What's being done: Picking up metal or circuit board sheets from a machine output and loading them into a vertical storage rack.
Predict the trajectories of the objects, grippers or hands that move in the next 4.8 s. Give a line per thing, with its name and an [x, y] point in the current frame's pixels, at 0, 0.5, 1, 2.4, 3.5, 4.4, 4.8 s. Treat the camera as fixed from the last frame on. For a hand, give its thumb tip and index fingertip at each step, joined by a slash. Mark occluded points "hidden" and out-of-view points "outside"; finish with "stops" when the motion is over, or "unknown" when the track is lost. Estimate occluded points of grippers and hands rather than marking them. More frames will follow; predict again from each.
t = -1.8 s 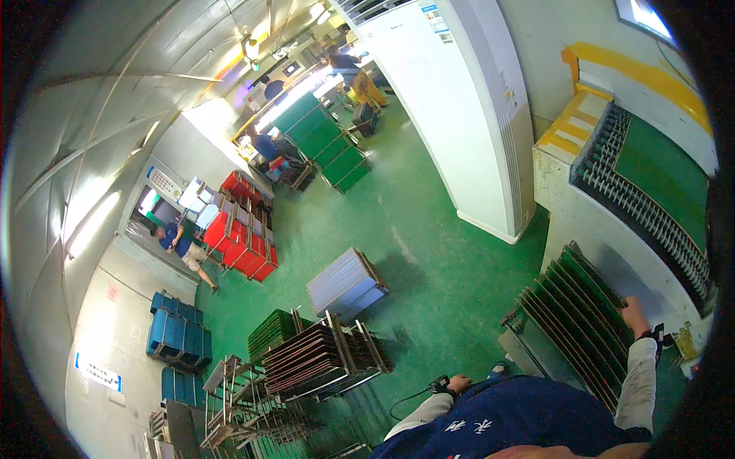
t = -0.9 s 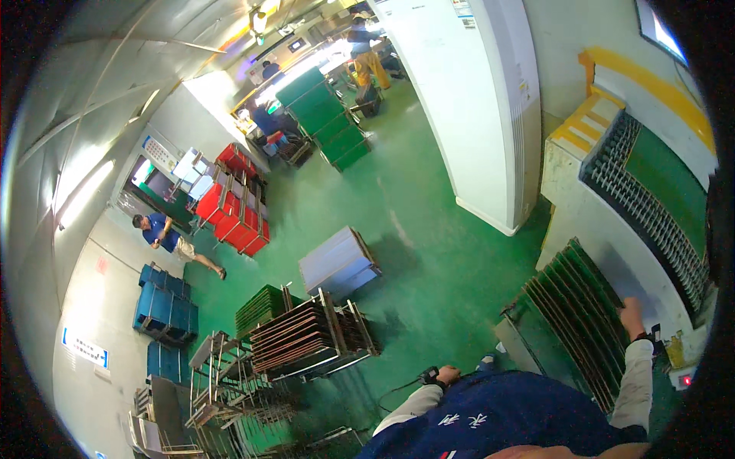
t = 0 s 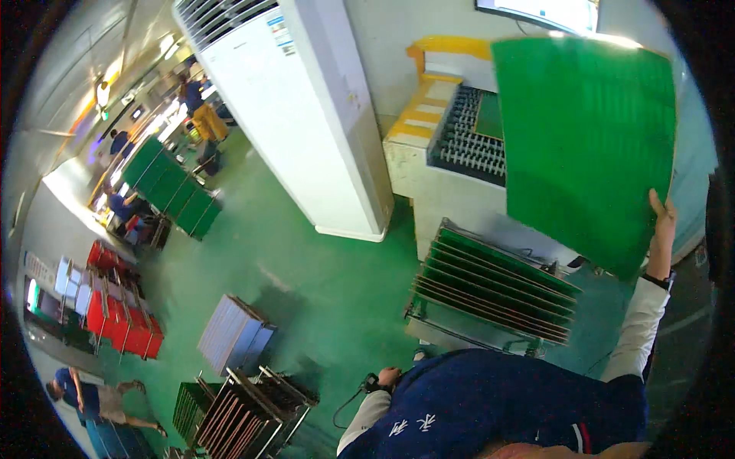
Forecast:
green circuit board sheet: [586, 149] [549, 188] [532, 207] [531, 194] [529, 185] [531, 170] [531, 170]
left hand: [401, 369]/[399, 370] [394, 371]/[392, 373] [393, 379]/[392, 376] [392, 385]/[391, 381] [392, 381]/[393, 375] [385, 385]/[382, 378] [412, 367]/[409, 366]
right hand: [649, 194]/[646, 187] [589, 240]/[587, 237] [547, 249]/[547, 253] [534, 233]/[532, 237] [533, 222]/[532, 223] [536, 226]/[528, 230] [593, 255]/[589, 257]

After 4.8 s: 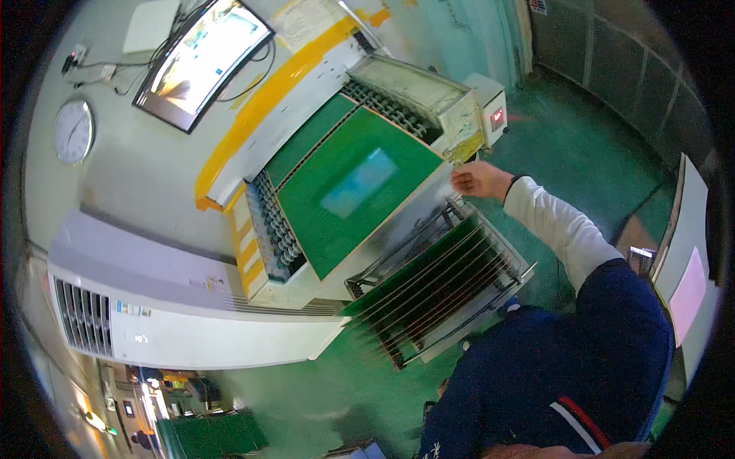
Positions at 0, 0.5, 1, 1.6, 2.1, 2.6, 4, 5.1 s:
left hand: [455, 378]/[455, 376] [423, 353]/[433, 348] [392, 354]/[393, 346] [394, 349]/[400, 345] [394, 349]/[398, 345] [394, 347]/[393, 345] [386, 354]/[393, 353] [414, 355]/[382, 359]
right hand: [456, 169]/[455, 176] [515, 153]/[513, 155] [510, 141]/[509, 145] [509, 137]/[506, 138] stops

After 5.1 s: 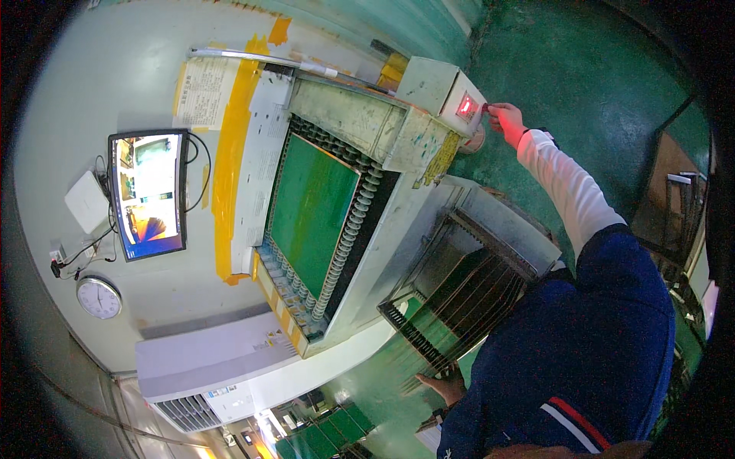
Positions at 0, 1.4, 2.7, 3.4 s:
left hand: [448, 367]/[424, 370] [417, 377]/[433, 363] [442, 364]/[426, 369] [426, 374]/[427, 369]

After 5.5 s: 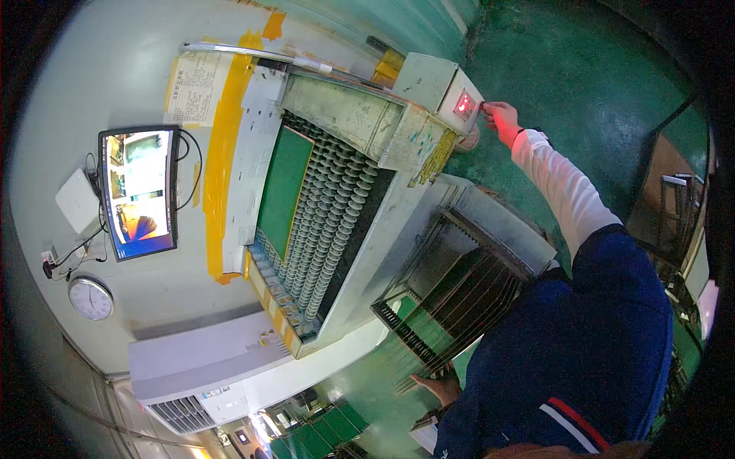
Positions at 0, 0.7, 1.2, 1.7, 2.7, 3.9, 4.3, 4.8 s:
green circuit board sheet: [440, 294] [440, 294] [440, 294] [440, 294] [440, 294] [421, 306] [419, 315] [408, 313]
left hand: [417, 374]/[424, 366] [419, 373]/[425, 366] [445, 365]/[418, 368] [447, 366]/[415, 371] [447, 365]/[416, 371] [419, 373]/[426, 360] [416, 374]/[423, 361] [421, 370]/[427, 362]
right hand: [485, 104]/[485, 105] [488, 106]/[488, 107] [489, 105]/[490, 109] [486, 102]/[484, 106] [486, 103]/[486, 108] [417, 305]/[430, 288] [413, 314]/[424, 299] [414, 305]/[415, 297]

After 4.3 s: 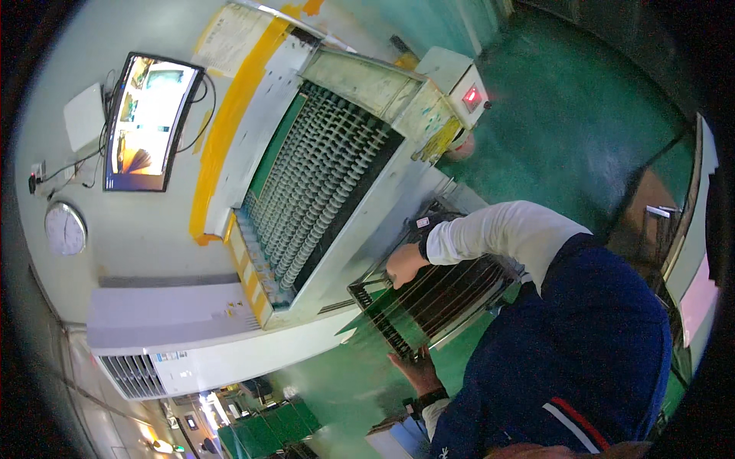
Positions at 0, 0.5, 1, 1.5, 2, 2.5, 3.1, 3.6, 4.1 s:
green circuit board sheet: [400, 295] [391, 290] [374, 294] [306, 204] [312, 190] [303, 186] [292, 193] [293, 182] [291, 174]
right hand: [397, 288]/[409, 275] [397, 282]/[398, 275] [379, 294]/[379, 285] [295, 172]/[294, 165] [334, 190]/[337, 187] [328, 196]/[327, 199] [327, 230]/[317, 219] [325, 224]/[313, 210] [338, 254]/[333, 243]

